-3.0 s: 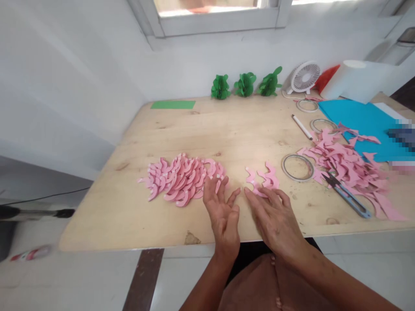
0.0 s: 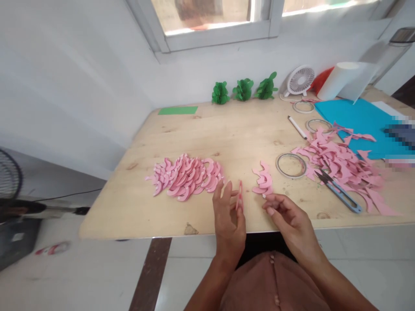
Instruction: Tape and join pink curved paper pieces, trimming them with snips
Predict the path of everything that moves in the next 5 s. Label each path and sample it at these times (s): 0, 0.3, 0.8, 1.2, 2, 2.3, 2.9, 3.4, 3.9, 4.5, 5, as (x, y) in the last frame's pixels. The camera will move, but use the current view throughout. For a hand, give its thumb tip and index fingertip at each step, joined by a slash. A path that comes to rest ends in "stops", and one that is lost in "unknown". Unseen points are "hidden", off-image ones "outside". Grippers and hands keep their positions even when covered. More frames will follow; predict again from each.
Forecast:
pink curved paper piece: (240, 197) (244, 197) (256, 207) (255, 204) (257, 202) (258, 200) (257, 198) (260, 197) (258, 195) (254, 191) (255, 192)
left hand: (240, 207)/(233, 185) (243, 211)/(230, 190) (249, 223)/(236, 200) (248, 213)/(224, 189) (243, 206)/(225, 183) (252, 222)/(238, 191) (244, 210)/(250, 203) (251, 206)/(255, 210) (262, 203)/(260, 214) (257, 199)/(258, 204) (257, 200)/(259, 205)
right hand: (268, 207)/(265, 199) (262, 201)/(265, 184) (256, 194)/(264, 172) (258, 195)/(268, 170) (261, 191)/(273, 165) (261, 189)/(274, 163) (261, 184)/(275, 159) (263, 182)/(276, 158) (262, 183)/(274, 159) (263, 203)/(257, 201) (262, 201)/(255, 200)

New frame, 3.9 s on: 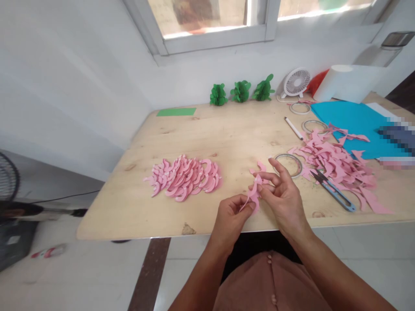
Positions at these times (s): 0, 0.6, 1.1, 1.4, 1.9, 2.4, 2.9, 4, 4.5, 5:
pink curved paper piece: (254, 194) (250, 191) (251, 191) (251, 191) (251, 192) (250, 192) (251, 192) (249, 191) (254, 191) (227, 183)
left hand: (257, 203)/(255, 213) (253, 198)/(254, 204) (253, 199)/(255, 204) (251, 199)/(254, 205) (251, 199)/(254, 204) (251, 200)/(253, 207) (252, 200)/(253, 207) (251, 199)/(252, 205) (251, 202)/(254, 194) (216, 209)/(212, 192)
right hand: (257, 183)/(269, 159) (259, 202)/(253, 200) (258, 201)/(251, 199) (258, 200)/(252, 198) (258, 199)/(252, 200) (258, 199)/(250, 201) (258, 200)/(250, 203) (261, 198)/(255, 194) (257, 194)/(258, 200) (233, 182)/(231, 182)

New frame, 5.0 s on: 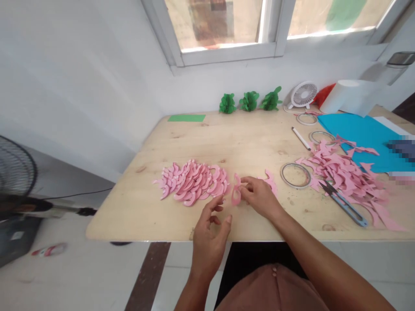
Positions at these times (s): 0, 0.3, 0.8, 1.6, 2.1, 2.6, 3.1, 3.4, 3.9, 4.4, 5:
pink curved paper piece: (236, 190) (243, 193) (243, 190) (224, 184) stops
left hand: (226, 216)/(222, 198) (225, 213)/(222, 199) (229, 216)/(230, 203) (223, 218)/(224, 204) (227, 209)/(223, 193) (245, 211)/(239, 192) (256, 218)/(253, 198) (259, 221)/(257, 199) (261, 209)/(264, 192) (261, 207)/(266, 193) (266, 197)/(262, 183)
right hand: (243, 189)/(240, 189) (247, 198)/(244, 188) (245, 196)/(242, 185) (230, 188)/(226, 186) (245, 194)/(239, 193) (255, 203)/(248, 204) (264, 210)/(264, 216) (271, 219)/(268, 225) (289, 201)/(287, 199) (277, 189)/(278, 174) (281, 200)/(283, 180)

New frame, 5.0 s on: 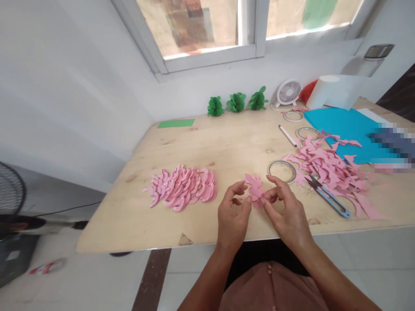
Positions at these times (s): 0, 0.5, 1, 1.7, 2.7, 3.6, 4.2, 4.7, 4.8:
pink curved paper piece: (255, 191) (254, 194) (252, 203) (258, 212) stops
left hand: (249, 197)/(245, 184) (254, 199)/(243, 181) (246, 194)/(247, 196) (257, 205)/(262, 207) (257, 209)/(263, 217) (255, 213)/(261, 217) stops
right hand: (264, 199)/(265, 179) (262, 211)/(264, 189) (261, 214)/(264, 193) (262, 201)/(263, 208) (266, 203)/(265, 208) (267, 206)/(265, 211) (268, 205)/(266, 213) stops

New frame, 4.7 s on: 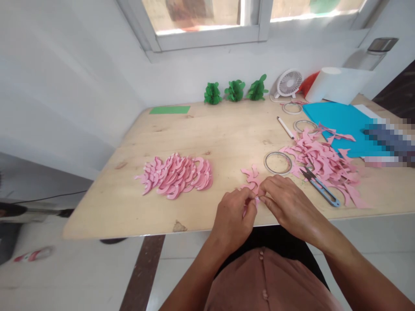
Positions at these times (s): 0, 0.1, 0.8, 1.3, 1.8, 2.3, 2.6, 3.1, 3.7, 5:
left hand: (250, 203)/(256, 207) (250, 202)/(256, 207) (250, 199)/(256, 206) (250, 201)/(257, 206) (251, 199)/(257, 205) (254, 198)/(255, 204) (255, 196)/(256, 203) (257, 199)/(258, 207) (258, 201)/(260, 208) (258, 208)/(258, 217)
right hand: (264, 195)/(262, 203) (265, 196)/(263, 203) (264, 195)/(262, 202) (262, 194)/(260, 200) (261, 194)/(260, 199) (266, 193)/(261, 193) (264, 197)/(259, 201) (263, 197)/(265, 203) (262, 198)/(264, 204) (266, 193)/(268, 200)

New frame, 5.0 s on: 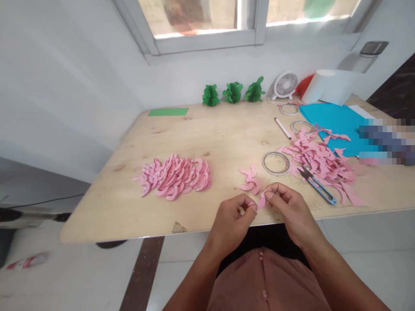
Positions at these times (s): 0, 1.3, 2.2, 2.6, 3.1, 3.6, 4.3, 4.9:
pink curved paper piece: (259, 202) (253, 193) (244, 191) (249, 190) stops
left hand: (256, 206)/(257, 216) (256, 200)/(257, 209) (248, 191)/(254, 195) (253, 194)/(256, 197) (254, 193)/(257, 189) (255, 193)/(262, 193) stops
right hand: (264, 192)/(266, 199) (260, 189)/(259, 195) (263, 200)/(263, 205) (261, 195)/(260, 198) (257, 194)/(255, 197) (256, 194)/(254, 199) (258, 194)/(255, 196) (257, 195)/(253, 196)

